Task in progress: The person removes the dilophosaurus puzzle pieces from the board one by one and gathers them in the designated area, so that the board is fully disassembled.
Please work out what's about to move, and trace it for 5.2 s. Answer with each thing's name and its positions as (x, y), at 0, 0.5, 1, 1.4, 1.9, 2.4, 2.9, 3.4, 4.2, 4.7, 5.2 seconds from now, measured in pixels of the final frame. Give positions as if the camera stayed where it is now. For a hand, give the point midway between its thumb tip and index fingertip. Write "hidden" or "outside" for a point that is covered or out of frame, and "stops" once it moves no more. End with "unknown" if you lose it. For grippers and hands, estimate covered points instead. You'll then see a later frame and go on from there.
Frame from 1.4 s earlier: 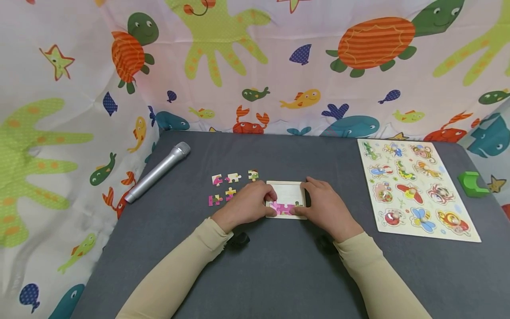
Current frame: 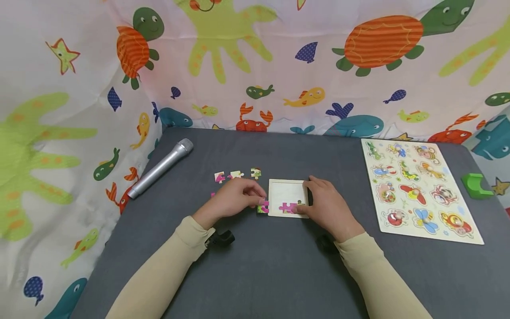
pink and green corner puzzle piece: (263, 207) (219, 217) (215, 216) stops
mostly pink edge puzzle piece: (288, 207) (288, 207) (288, 207) (288, 207) (288, 207) (290, 208) (290, 208) (291, 208) (291, 208) (288, 207) (251, 209)
left hand: (266, 199) (224, 210) (220, 209) (217, 206) (260, 202) (290, 207) (290, 208) (290, 208) (290, 202) (287, 200) (252, 203)

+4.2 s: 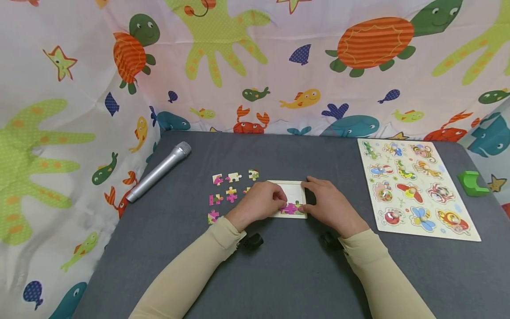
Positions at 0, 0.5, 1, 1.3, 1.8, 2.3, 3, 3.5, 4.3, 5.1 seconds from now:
mostly pink edge puzzle piece: (288, 208) (285, 208) (248, 210) (236, 214) stops
left hand: (288, 202) (284, 201) (250, 204) (237, 208) (233, 208) (256, 201) (300, 204) (300, 204) (299, 200) (301, 198)

